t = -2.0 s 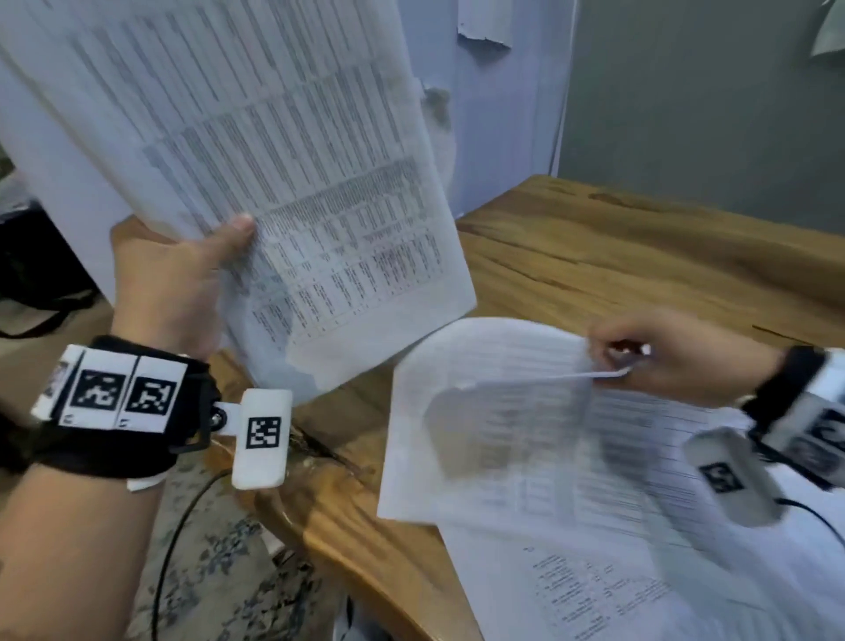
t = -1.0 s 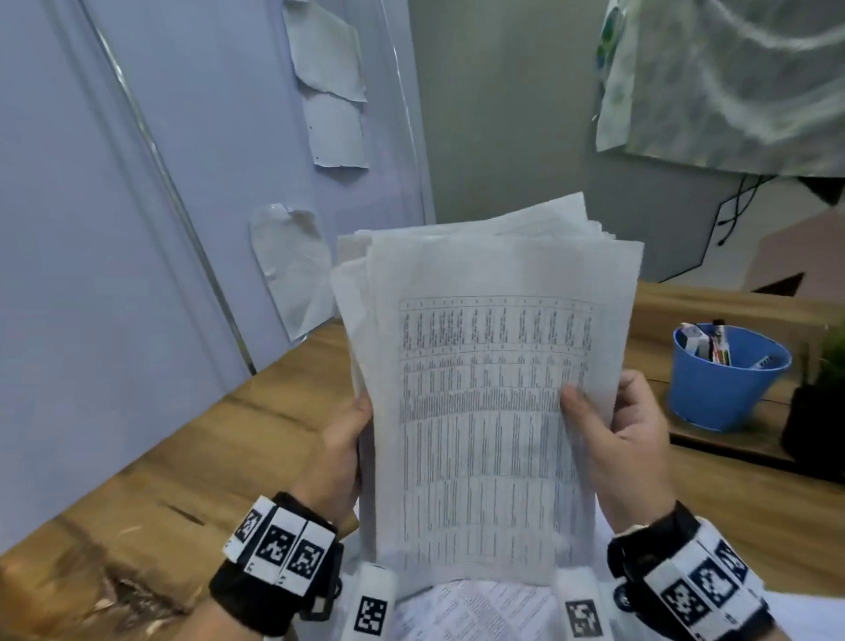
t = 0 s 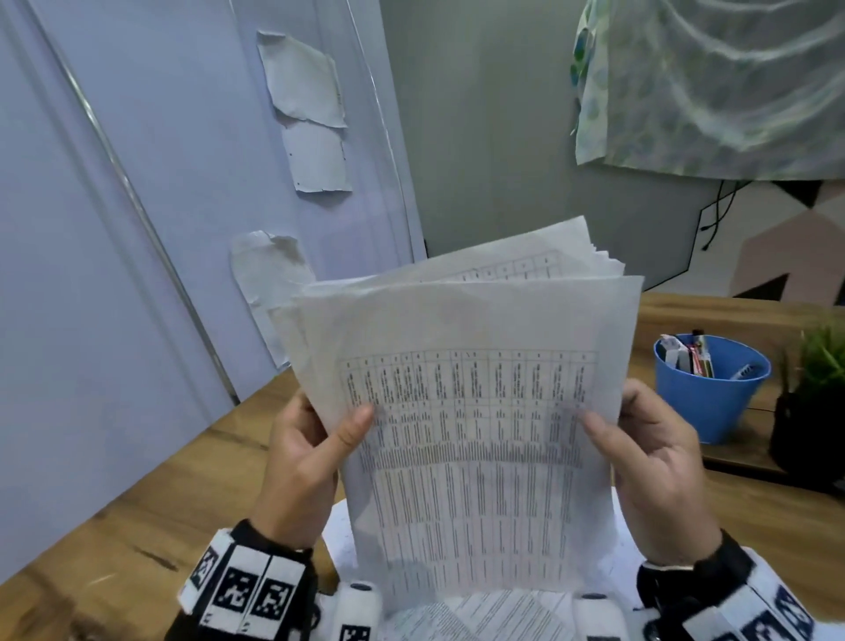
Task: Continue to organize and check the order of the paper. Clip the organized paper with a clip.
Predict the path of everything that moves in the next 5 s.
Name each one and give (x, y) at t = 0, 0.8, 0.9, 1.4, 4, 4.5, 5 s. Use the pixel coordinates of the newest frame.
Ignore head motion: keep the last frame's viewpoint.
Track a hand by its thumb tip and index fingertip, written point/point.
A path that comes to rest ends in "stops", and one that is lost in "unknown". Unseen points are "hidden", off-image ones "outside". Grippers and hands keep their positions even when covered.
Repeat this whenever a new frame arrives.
stack of printed papers: (469, 436) (463, 436) (471, 448) (479, 444) hidden hidden (325, 454)
loose printed paper sheets: hidden hidden hidden hidden (615, 577) outside outside
printed paper sheet: (482, 619) (482, 619) (482, 619) (482, 619) (482, 619) (482, 619) (493, 498)
left hand: (380, 425)/(373, 381) (392, 404)/(365, 345) (396, 428)/(386, 375) (400, 441)/(406, 387) unknown
right hand: (585, 421)/(583, 411) (587, 414)/(647, 302) (662, 355)/(684, 250) (605, 268)/(622, 288) (640, 493)/(641, 492) (694, 615)/(742, 607) (572, 592)/(565, 510)

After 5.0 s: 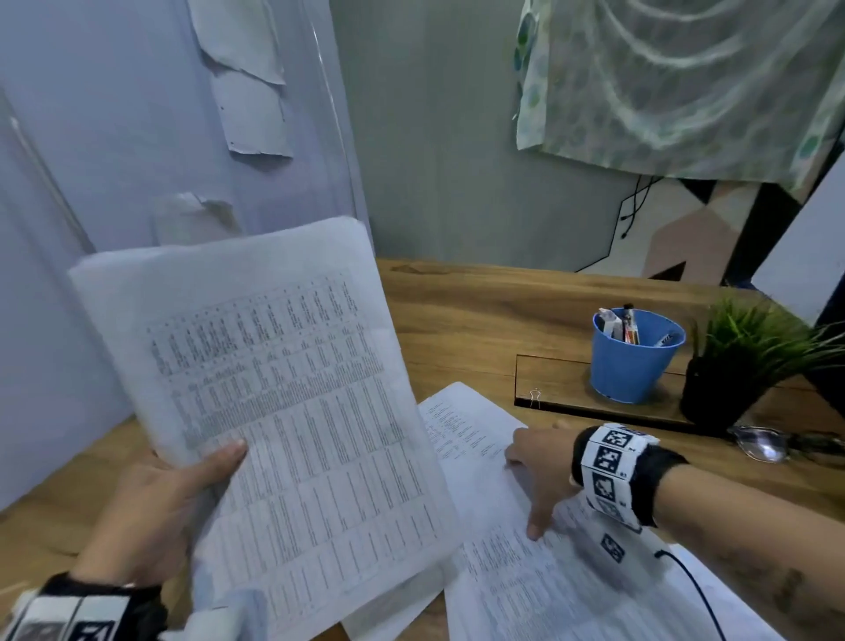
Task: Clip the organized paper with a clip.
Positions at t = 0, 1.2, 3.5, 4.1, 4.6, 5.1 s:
stack of printed papers: (284, 430) (425, 506) (263, 455) (538, 455) (596, 420) (611, 392)
printed paper sheet: (469, 456) (468, 504) hidden hidden hidden hidden
printed paper sheet: hidden (715, 595) (577, 402) (559, 455) hidden hidden
left hand: (239, 451)/(246, 417) (375, 516)/(380, 479) (156, 501)/(145, 478) (487, 468)/(486, 447) (486, 381)/(498, 366) (528, 405)/(521, 370)
right hand: (528, 538)/(518, 468) (453, 355)/(483, 340) (581, 341)/(589, 340) (618, 410)/(621, 392) (705, 420)/(718, 371) (701, 406)/(706, 369)

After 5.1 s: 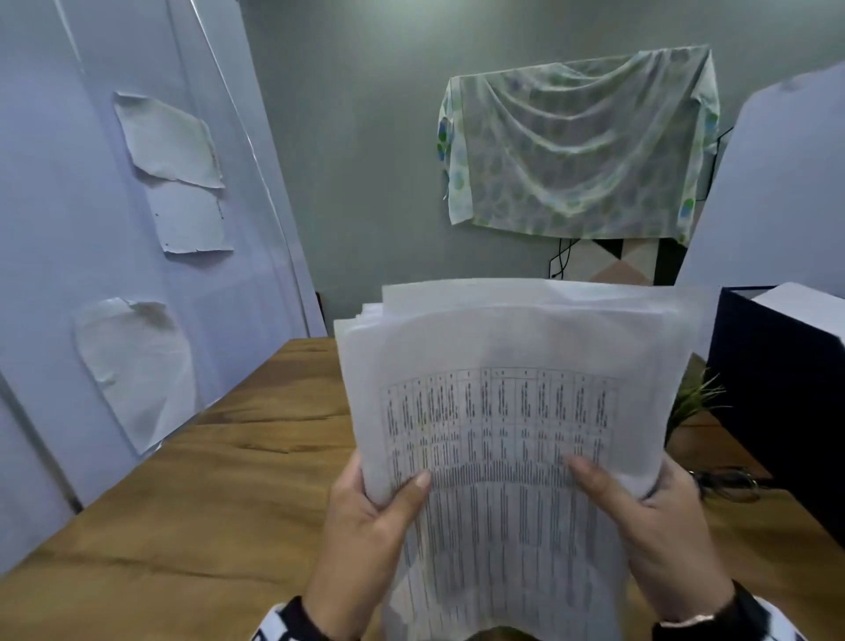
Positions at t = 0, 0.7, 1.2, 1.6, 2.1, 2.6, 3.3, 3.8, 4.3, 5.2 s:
stack of printed papers: (504, 469) (503, 486) (497, 503) (470, 521) (511, 500) (500, 475) (493, 478) (489, 472) (433, 568) (446, 588)
left hand: (436, 491)/(426, 456) (402, 472)/(392, 424) (417, 485)/(401, 420) (423, 487)/(401, 421) (413, 457)/(394, 390) (422, 396)/(436, 369) (433, 390)/(436, 360) (427, 383)/(429, 354) (389, 524)/(385, 523) (401, 530)/(362, 531)
right hand: (572, 475)/(578, 437) (583, 434)/(616, 355) (532, 436)/(547, 354) (415, 445)/(446, 360) (577, 394)/(600, 249) (569, 384)/(543, 354) (563, 383)/(541, 353) (552, 363)/(538, 344) (460, 504)/(469, 502) (469, 464)/(471, 465)

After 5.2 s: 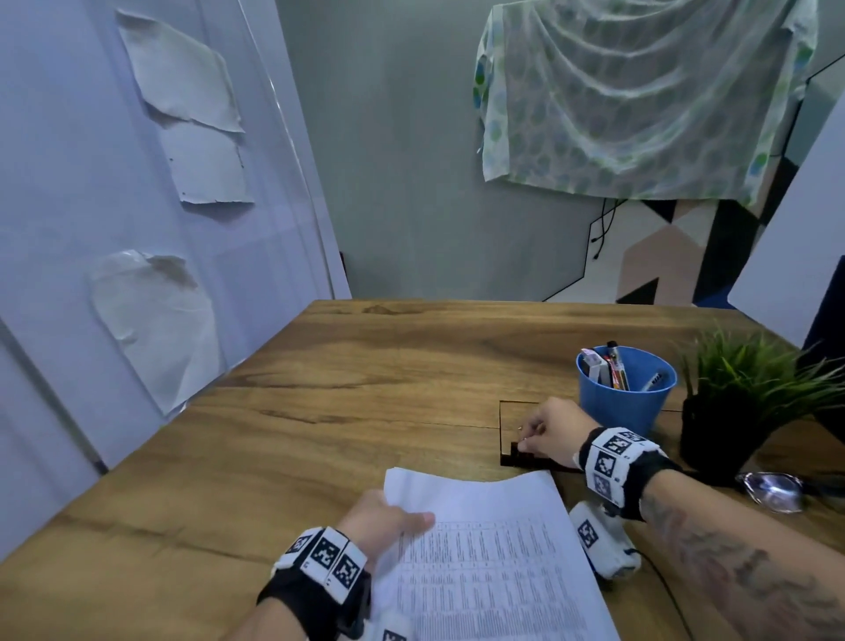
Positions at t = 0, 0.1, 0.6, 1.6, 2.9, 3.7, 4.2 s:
stack of printed papers: (491, 582) (490, 587) (490, 584) (516, 596) outside outside (446, 535)
black binder clip: (518, 452) (503, 447) (481, 493) (508, 475) (560, 497) (460, 552) (448, 441)
left hand: (443, 517)/(396, 511) (445, 520)/(401, 513) (442, 517)/(401, 505) (465, 521)/(447, 584) (467, 557)/(480, 490) outside outside/(391, 584)
right hand: (520, 449)/(523, 451) (510, 446)/(515, 447) (486, 496)/(473, 469) (540, 500)/(553, 499) (539, 554)/(528, 463) outside outside/(499, 609)

